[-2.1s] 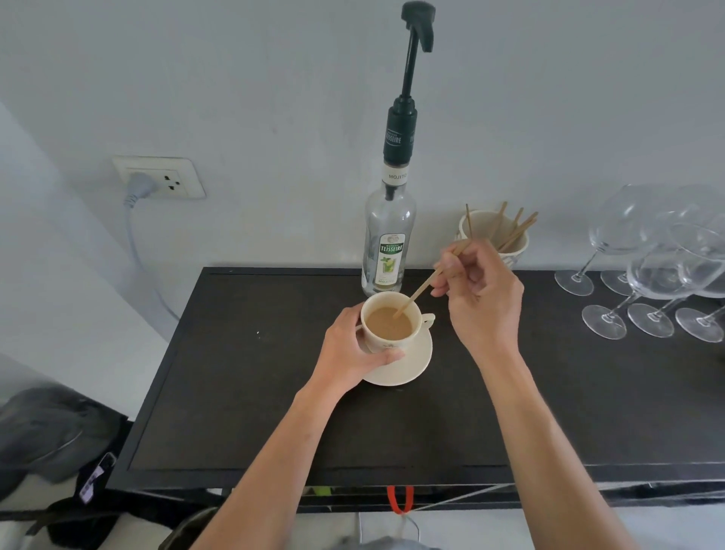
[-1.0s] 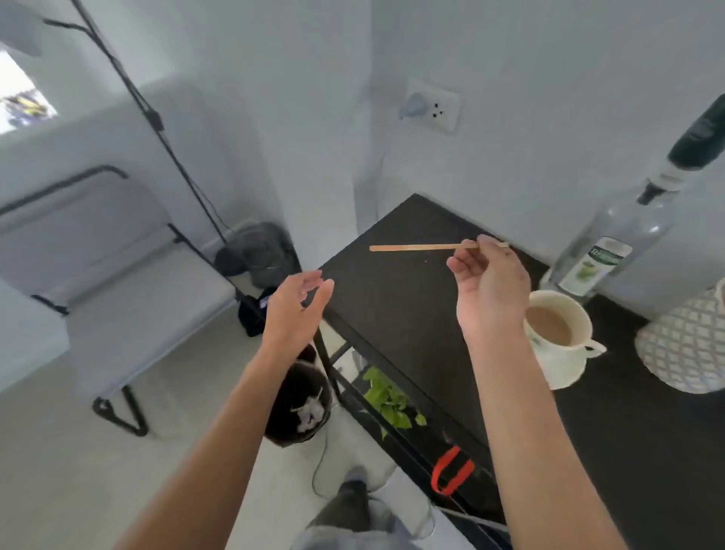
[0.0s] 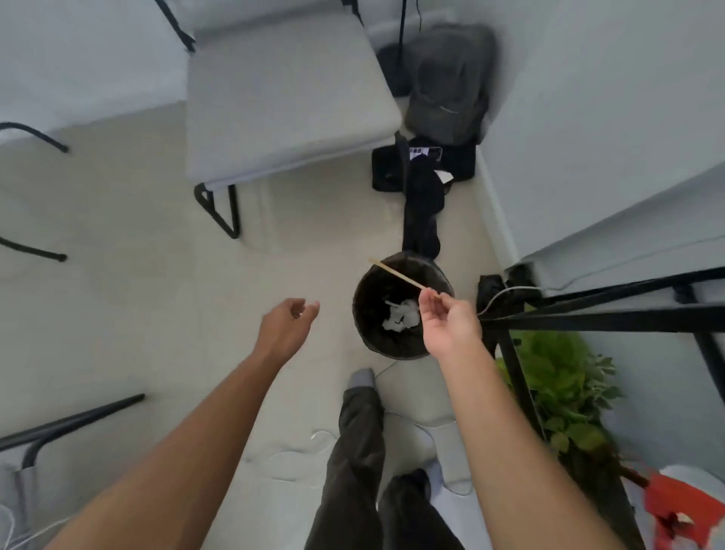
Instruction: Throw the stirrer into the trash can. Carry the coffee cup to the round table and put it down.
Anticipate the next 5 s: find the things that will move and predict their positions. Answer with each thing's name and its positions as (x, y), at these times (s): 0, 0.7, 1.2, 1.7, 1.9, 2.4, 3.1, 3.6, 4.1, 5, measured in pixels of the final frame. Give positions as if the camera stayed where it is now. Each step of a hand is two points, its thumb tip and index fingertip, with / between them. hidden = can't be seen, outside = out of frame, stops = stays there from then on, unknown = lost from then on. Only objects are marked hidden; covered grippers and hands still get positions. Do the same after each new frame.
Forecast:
wooden stirrer: (404, 278) (399, 310) hidden hidden hidden hidden hidden hidden hidden hidden
left hand: (316, 303)/(304, 304) (361, 313)/(356, 314) (364, 306)/(350, 309) (374, 263)/(360, 287) (399, 210)/(378, 240) unknown
right hand: (438, 299)/(437, 293) (418, 321)/(413, 321) (411, 317)/(407, 325) (431, 266)/(424, 277) (476, 210)/(464, 223) unknown

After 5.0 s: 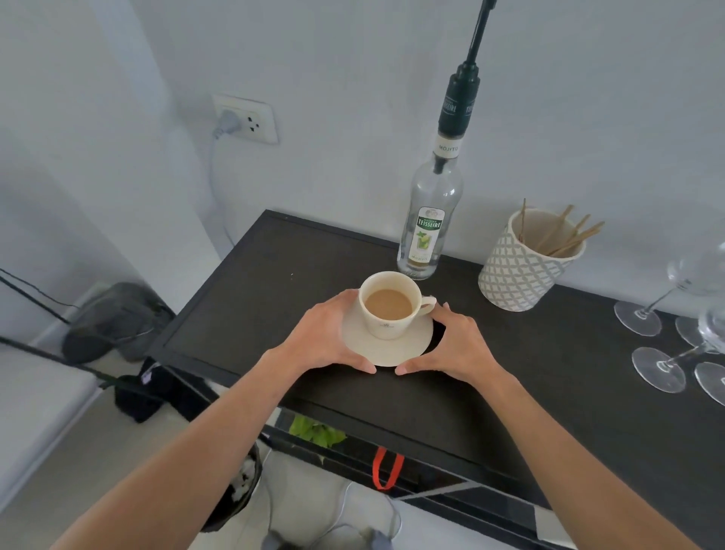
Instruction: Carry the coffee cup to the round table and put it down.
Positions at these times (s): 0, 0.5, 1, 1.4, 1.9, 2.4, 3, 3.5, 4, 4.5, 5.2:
white coffee cup: (389, 305) (281, 299) outside outside hidden hidden hidden hidden hidden hidden hidden
white saucer: (386, 336) (286, 333) outside outside outside hidden hidden hidden hidden hidden hidden
left hand: (378, 368)/(372, 296) (287, 368)/(265, 292) outside outside unknown
right hand: (396, 367)/(414, 299) (306, 364)/(305, 290) (27, 416)/(13, 334) outside outside unknown

